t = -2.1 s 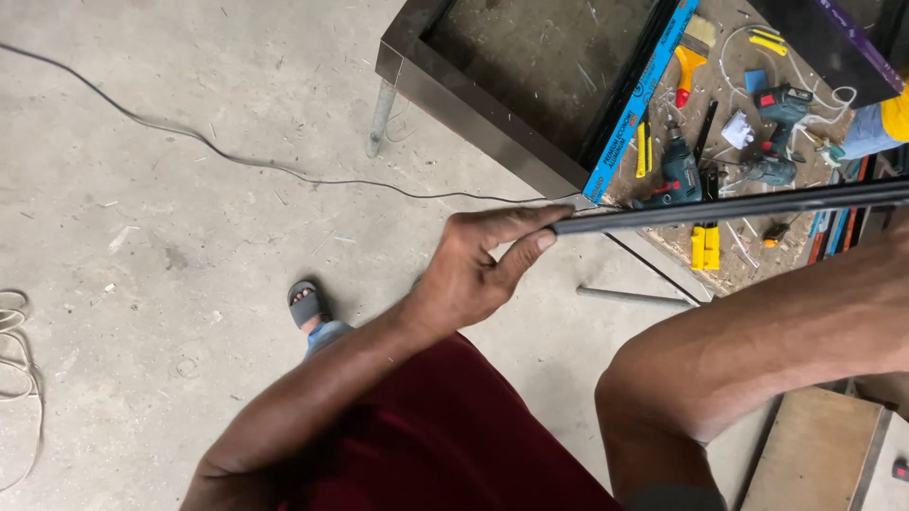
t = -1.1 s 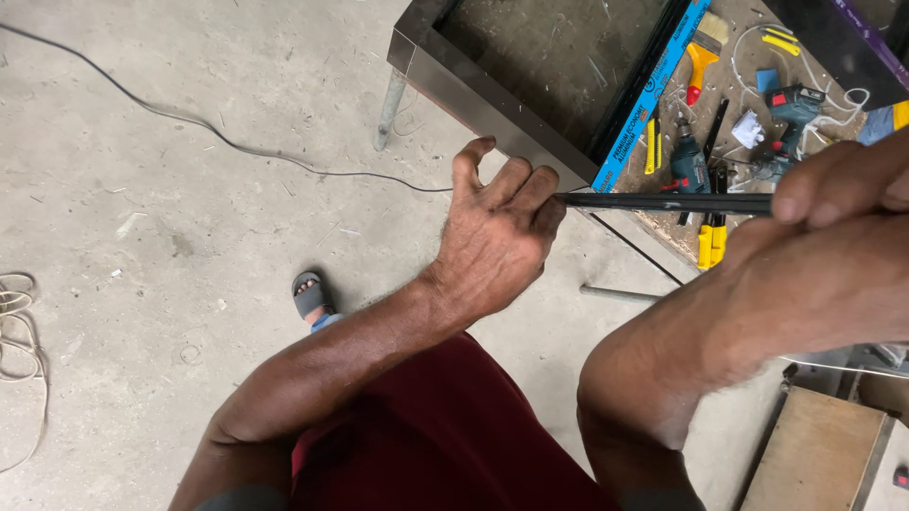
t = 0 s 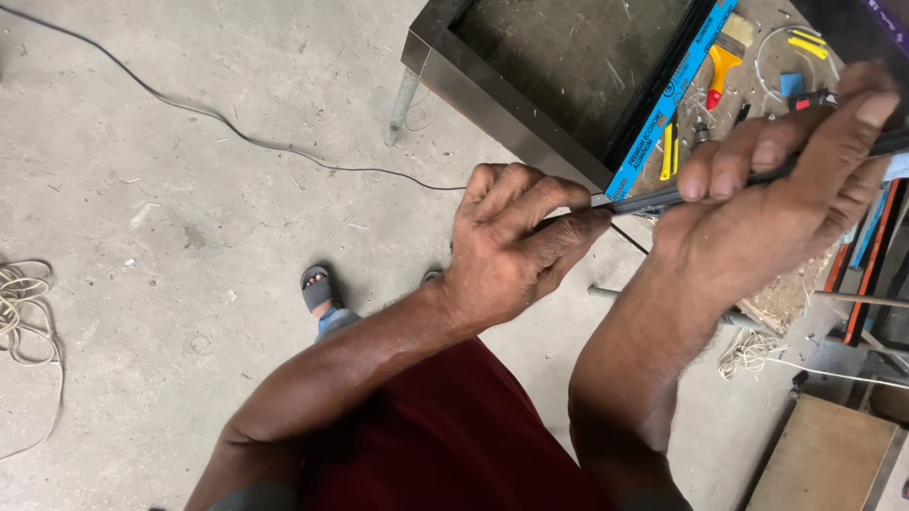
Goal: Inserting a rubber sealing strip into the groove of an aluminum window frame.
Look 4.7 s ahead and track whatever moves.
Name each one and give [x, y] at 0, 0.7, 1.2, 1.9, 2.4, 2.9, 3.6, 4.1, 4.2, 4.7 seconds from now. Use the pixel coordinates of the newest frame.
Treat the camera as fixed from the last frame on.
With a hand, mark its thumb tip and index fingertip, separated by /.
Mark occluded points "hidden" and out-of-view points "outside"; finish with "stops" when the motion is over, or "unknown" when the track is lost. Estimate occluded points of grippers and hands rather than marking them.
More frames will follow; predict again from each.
long black sealing strip: [710, 186] [754, 120] [638, 146] [597, 136] [605, 156] [565, 165] [537, 189] [469, 166] [460, 161] [434, 133]
left hand: [602, 217]/[605, 213] [545, 224]/[528, 241] [485, 232]/[478, 247] [535, 218]/[542, 231] [555, 220]/[564, 207] [524, 208]/[530, 238] [416, 301]/[429, 310] [370, 270]/[387, 281] [359, 271]/[381, 277] [346, 248]/[354, 256]
right hand: [876, 106]/[838, 78] [671, 155]/[680, 112] [652, 149]/[624, 180] [558, 202]/[555, 190] [561, 208]/[559, 211] [581, 207]/[576, 241] [626, 124]/[606, 111] [551, 100]/[533, 77] [551, 89]/[533, 64] [519, 46]/[502, 18]

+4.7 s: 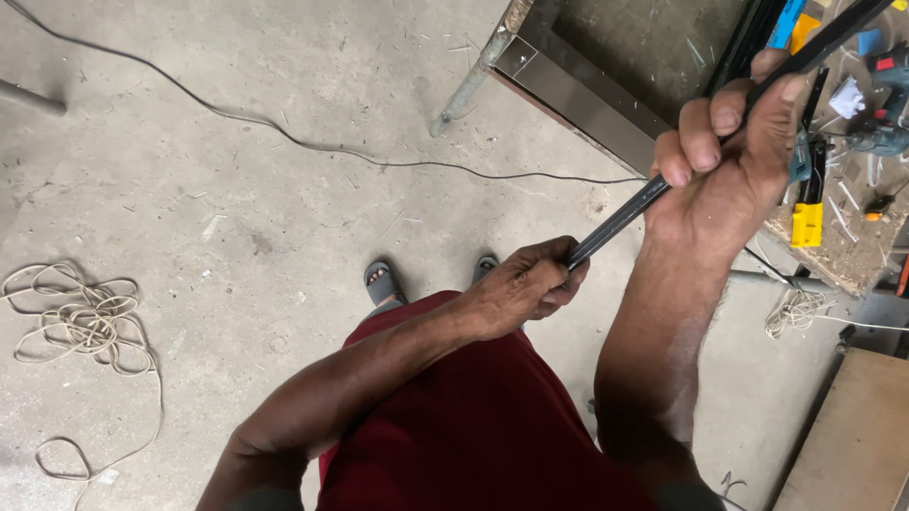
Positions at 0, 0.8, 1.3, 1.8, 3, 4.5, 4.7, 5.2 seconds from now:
long black sealing strip: [679, 170] [650, 22] outside outside outside outside outside outside
left hand: [563, 274]/[575, 281] [589, 132]/[593, 175] outside outside outside outside stops
right hand: [799, 94]/[765, 63] [624, 57]/[613, 44] [675, 37]/[643, 65] [636, 10]/[641, 2] outside outside outside outside

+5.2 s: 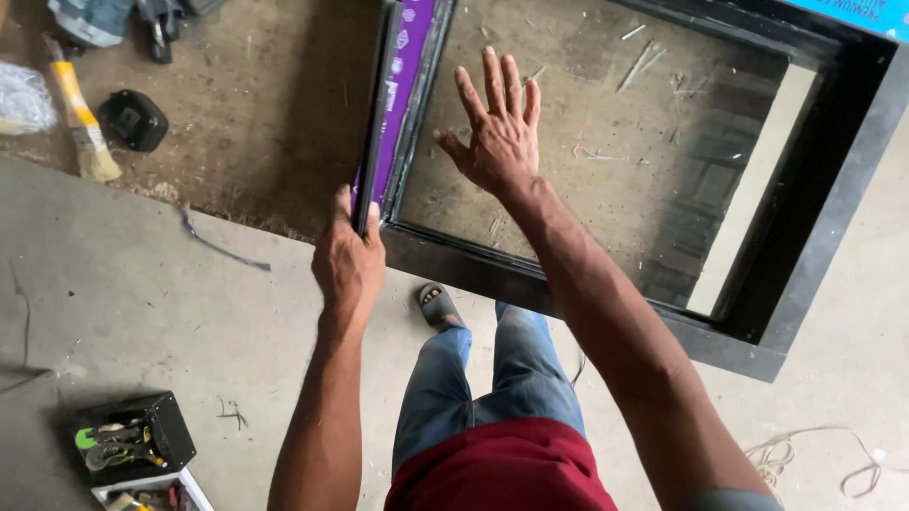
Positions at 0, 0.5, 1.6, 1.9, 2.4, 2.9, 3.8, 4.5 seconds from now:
long black sealing strip: [374, 142] [315, 152] [524, 116] [525, 107] [522, 100] [540, 101] [540, 107] [551, 92]
left hand: [371, 207]/[347, 186] [379, 194]/[359, 156] [556, 86]/[536, 94] [546, 116]/[515, 87] [535, 109]/[508, 75] [558, 110]/[524, 53] [559, 99]/[522, 44] [581, 55]/[577, 68]
right hand: [432, 131]/[460, 66] [635, 146]/[675, 91] [784, 179]/[872, 179] [790, 176]/[861, 183] [778, 183]/[855, 183] [777, 191]/[841, 197] [777, 187]/[846, 197] [819, 167]/outside

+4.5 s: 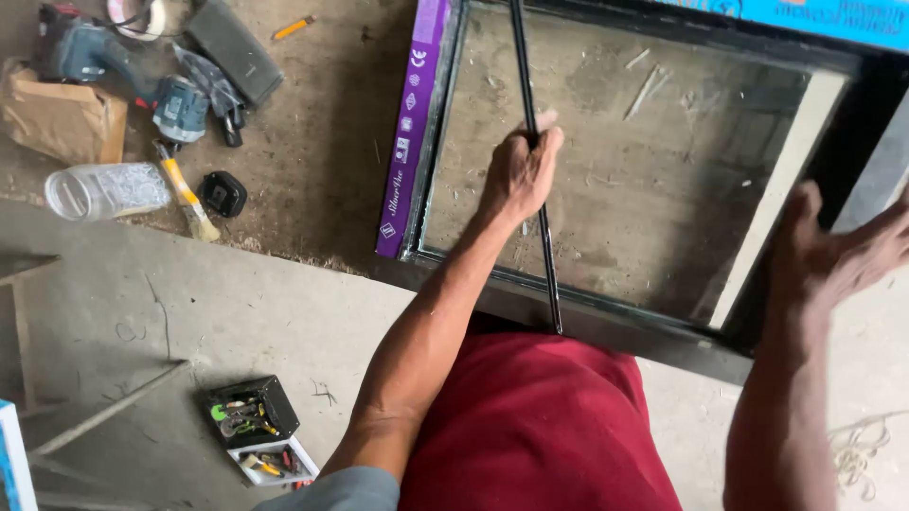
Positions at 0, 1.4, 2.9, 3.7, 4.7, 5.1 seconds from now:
long black sealing strip: [535, 153] [556, 236] [546, 274] [672, 153] [543, 279] [540, 276]
left hand: [553, 128]/[561, 123] [606, 274]/[579, 264] [566, 276]/[561, 275] [670, 179]/[627, 134] [532, 271]/[523, 270] [530, 273]/[529, 266]
right hand: [810, 196]/outside [713, 301]/[720, 318] [687, 306]/[680, 290] [665, 246]/[673, 198] [671, 298]/[668, 290] [653, 307]/[658, 292]

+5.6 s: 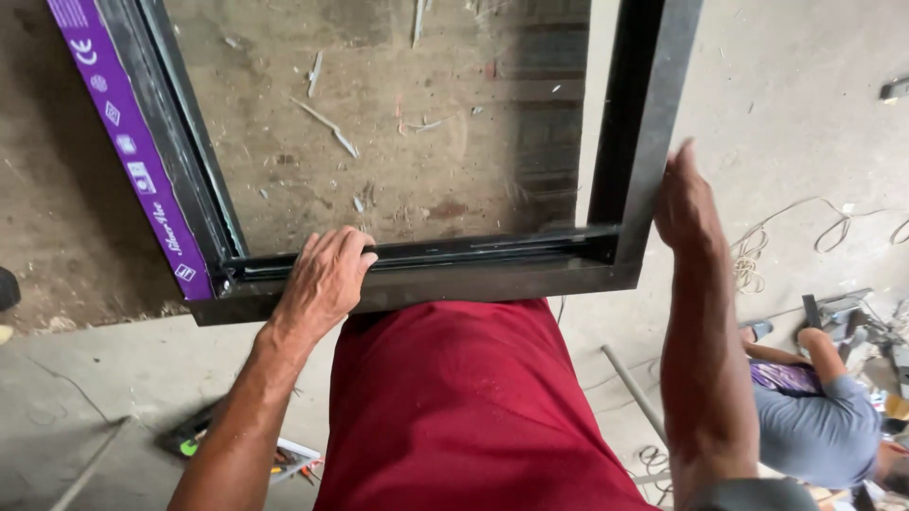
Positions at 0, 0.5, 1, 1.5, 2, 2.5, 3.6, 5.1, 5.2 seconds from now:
long black sealing strip: [423, 250] [439, 151] [434, 150] [416, 208] [388, 250] [404, 258] [423, 252] stops
left hand: [379, 261]/[373, 247] [412, 166]/[382, 115] [413, 163]/[379, 109] [386, 218]/[381, 200] [384, 255]/[376, 247] [388, 262]/[379, 267] [379, 264]/[381, 259] [384, 254]/[384, 245] [384, 256]/[384, 248]
right hand: [699, 150]/[651, 149] [688, 55]/[618, 61] [703, 38]/[659, 38] [700, 84]/[695, 71] [522, 229]/[507, 220] [528, 248]/[515, 234] [525, 259]/[510, 243] [501, 245]/[497, 242] [498, 253]/[497, 248]

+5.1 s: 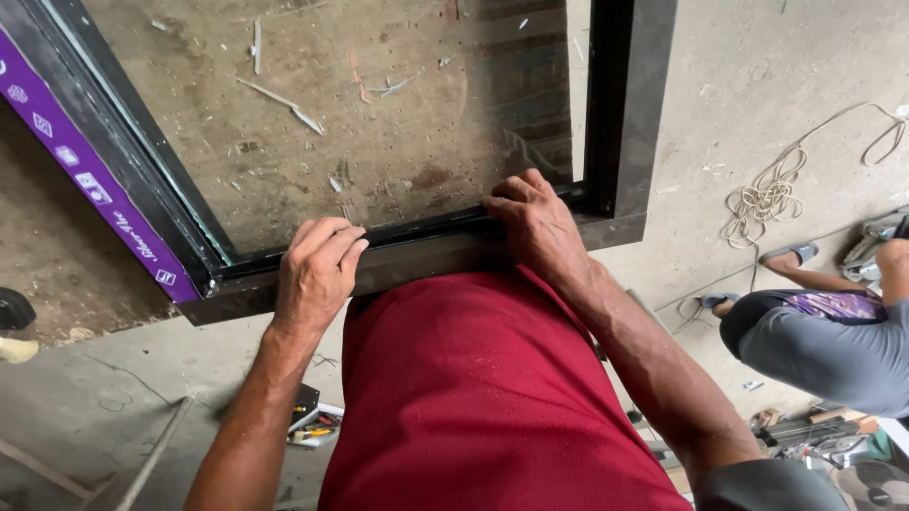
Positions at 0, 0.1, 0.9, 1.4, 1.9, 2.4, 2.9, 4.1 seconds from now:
long black sealing strip: [405, 231] [404, 232] [400, 235] [388, 239] [383, 242] [359, 249] [380, 243] [396, 243]
left hand: [364, 240]/[363, 230] [365, 242]/[365, 233] [361, 246]/[359, 255] [357, 235]/[353, 258] [350, 234]/[356, 252] [285, 280]/[288, 259] [308, 273]/[307, 259] [399, 263]/[385, 255]
right hand: [488, 215]/[483, 211] [486, 223]/[485, 218] [508, 229]/[493, 229] [504, 219]/[492, 221] [492, 222]/[485, 227] [480, 279]/[482, 222] [514, 262]/[491, 212] [518, 257]/[494, 223]

